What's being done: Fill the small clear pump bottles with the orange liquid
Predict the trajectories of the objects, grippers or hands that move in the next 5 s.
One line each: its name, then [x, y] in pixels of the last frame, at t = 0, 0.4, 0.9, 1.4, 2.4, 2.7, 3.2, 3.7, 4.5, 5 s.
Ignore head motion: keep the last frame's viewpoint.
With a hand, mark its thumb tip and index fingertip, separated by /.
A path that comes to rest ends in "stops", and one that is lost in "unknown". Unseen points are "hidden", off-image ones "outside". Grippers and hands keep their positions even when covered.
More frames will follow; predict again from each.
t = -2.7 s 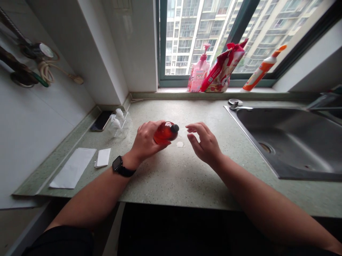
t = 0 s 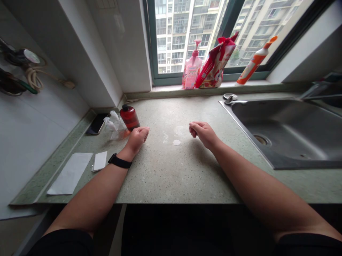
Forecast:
orange liquid bottle: [130, 118] [130, 118] [130, 118] [130, 118] [132, 117] [141, 116] [176, 120] [190, 120] stops
black bottle cap: [125, 107] [125, 107] [125, 107] [125, 107] [127, 107] [137, 105] [174, 108] [190, 109] stops
left hand: [152, 128]/[144, 138] [153, 129]/[146, 138] [154, 128]/[147, 138] [153, 127]/[146, 138] [137, 120]/[122, 100] [148, 120]/[133, 96] [184, 124]/[171, 99] [198, 125]/[188, 102] [112, 122]/[90, 116] [121, 132]/[105, 123]
right hand: [188, 124]/[192, 133] [187, 125]/[192, 134] [187, 124]/[191, 133] [185, 124]/[190, 135] [187, 124]/[191, 134] [186, 124]/[189, 134] [192, 118]/[192, 130] [206, 112]/[202, 120] [187, 131]/[187, 139] [186, 132]/[188, 140]

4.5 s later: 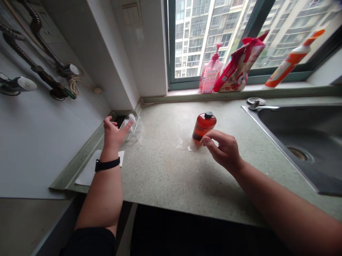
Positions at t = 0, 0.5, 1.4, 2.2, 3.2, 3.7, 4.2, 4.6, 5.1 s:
small clear square bottle: [131, 133] [130, 133] [185, 141] [181, 143] [181, 142] [176, 135] [167, 131] stops
white pump head with tube: [129, 125] [128, 127] [192, 143] [192, 144] [190, 142] [176, 133] [167, 126] stops
left hand: [130, 124]/[112, 118] [137, 134]/[123, 125] [185, 149]/[180, 134] [186, 150]/[181, 141] [184, 149]/[181, 138] [177, 143]/[170, 130] [173, 137]/[161, 124] [183, 131]/[175, 115] [214, 131]/[200, 113]
right hand: [204, 138]/[204, 146] [204, 139]/[204, 147] [191, 144]/[195, 143] [187, 144]/[187, 141] [188, 146]/[186, 137] [201, 140]/[197, 126] [216, 124]/[218, 116] [229, 105]/[227, 103] [204, 110]/[209, 112]

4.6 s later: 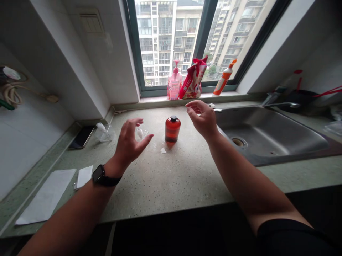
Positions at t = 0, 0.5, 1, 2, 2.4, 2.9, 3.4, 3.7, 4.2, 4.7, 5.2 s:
black bottle cap: [174, 119] [174, 118] [174, 118] [175, 117] [174, 117] [174, 117] [174, 117] [180, 122] [188, 129] [184, 134] [183, 134]
left hand: [152, 135]/[144, 121] [180, 132]/[168, 117] [180, 129]/[168, 116] [179, 130]/[167, 117] [179, 130]/[168, 117] [179, 130]/[168, 115] [179, 130]/[167, 114] [179, 130]/[167, 114] [178, 131]/[167, 114] [178, 131]/[167, 113] [158, 108]/[145, 86]
right hand: [187, 110]/[185, 108] [170, 115]/[175, 117] [170, 118]/[173, 118] [171, 120]/[172, 116] [173, 119]/[173, 116] [174, 119]/[170, 117] [174, 118]/[168, 121] [180, 106]/[177, 106] [187, 132]/[184, 126] [185, 137]/[180, 131] [190, 131]/[189, 120]

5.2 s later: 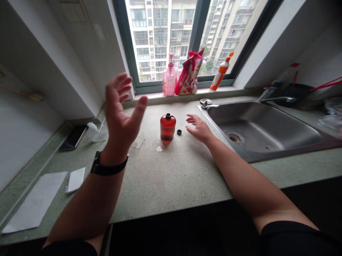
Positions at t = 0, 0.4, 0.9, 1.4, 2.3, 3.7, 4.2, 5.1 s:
small clear square bottle: [138, 139] [138, 139] [131, 137] [148, 147] [150, 145] stops
white pump head with tube: [133, 131] [133, 131] [134, 132] [162, 146] [161, 147] [159, 144] stops
left hand: [148, 105]/[131, 81] [131, 136]/[118, 127] [139, 142]/[128, 128] [153, 153]/[151, 135] [151, 152]/[157, 141] [151, 151]/[153, 144] [152, 152]/[153, 143] [150, 150]/[153, 139]
right hand: [186, 128]/[184, 117] [185, 126]/[181, 118] [164, 145]/[159, 145] [156, 153]/[161, 141] [159, 148]/[157, 143] [159, 148]/[156, 134] [155, 152]/[155, 133] [163, 145]/[154, 137]

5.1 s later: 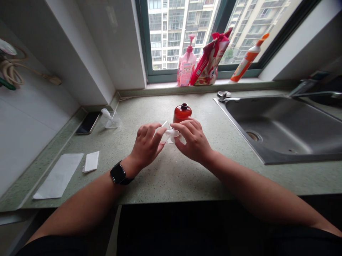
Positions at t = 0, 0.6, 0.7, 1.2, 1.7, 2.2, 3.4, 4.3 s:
small clear square bottle: [165, 133] [159, 130] [159, 131] [159, 131] [159, 130] [156, 128] [150, 127] [151, 128]
white pump head with tube: [176, 134] [179, 130] [180, 131] [183, 129] [184, 129] [187, 128] [203, 134] [203, 134]
left hand: [162, 140]/[167, 129] [159, 138]/[160, 122] [158, 138]/[160, 122] [158, 137]/[160, 122] [158, 137]/[160, 122] [159, 135]/[153, 119] [153, 133]/[143, 117] [153, 133]/[144, 118]
right hand: [177, 137]/[168, 127] [182, 134]/[177, 128] [181, 134]/[177, 128] [183, 132]/[181, 129] [183, 132]/[181, 129] [188, 131]/[184, 128] [200, 136]/[201, 133] [199, 138]/[200, 134]

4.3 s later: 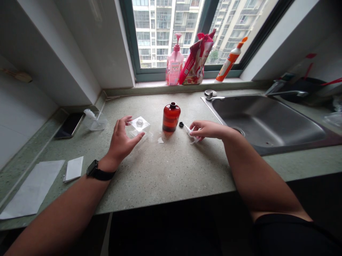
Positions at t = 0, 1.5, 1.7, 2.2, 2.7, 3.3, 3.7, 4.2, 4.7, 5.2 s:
orange liquid bottle: [171, 118] [170, 118] [170, 118] [168, 116] [176, 108] [169, 116] [165, 121] stops
small clear square bottle: [139, 129] [148, 131] stops
white pump head with tube: [191, 133] [183, 140] stops
left hand: [142, 134]/[132, 118] [150, 137]/[142, 122] [150, 137]/[142, 122] [147, 137]/[142, 122] [148, 137]/[141, 122] [149, 138]/[141, 122] [151, 139]/[143, 123] stops
right hand: [188, 136]/[190, 133] [168, 124]/[174, 110] [167, 124]/[174, 111] [167, 122]/[172, 110] [175, 113]/[181, 100] [168, 127]/[170, 106] [166, 133]/[167, 110] [167, 131]/[164, 112] stops

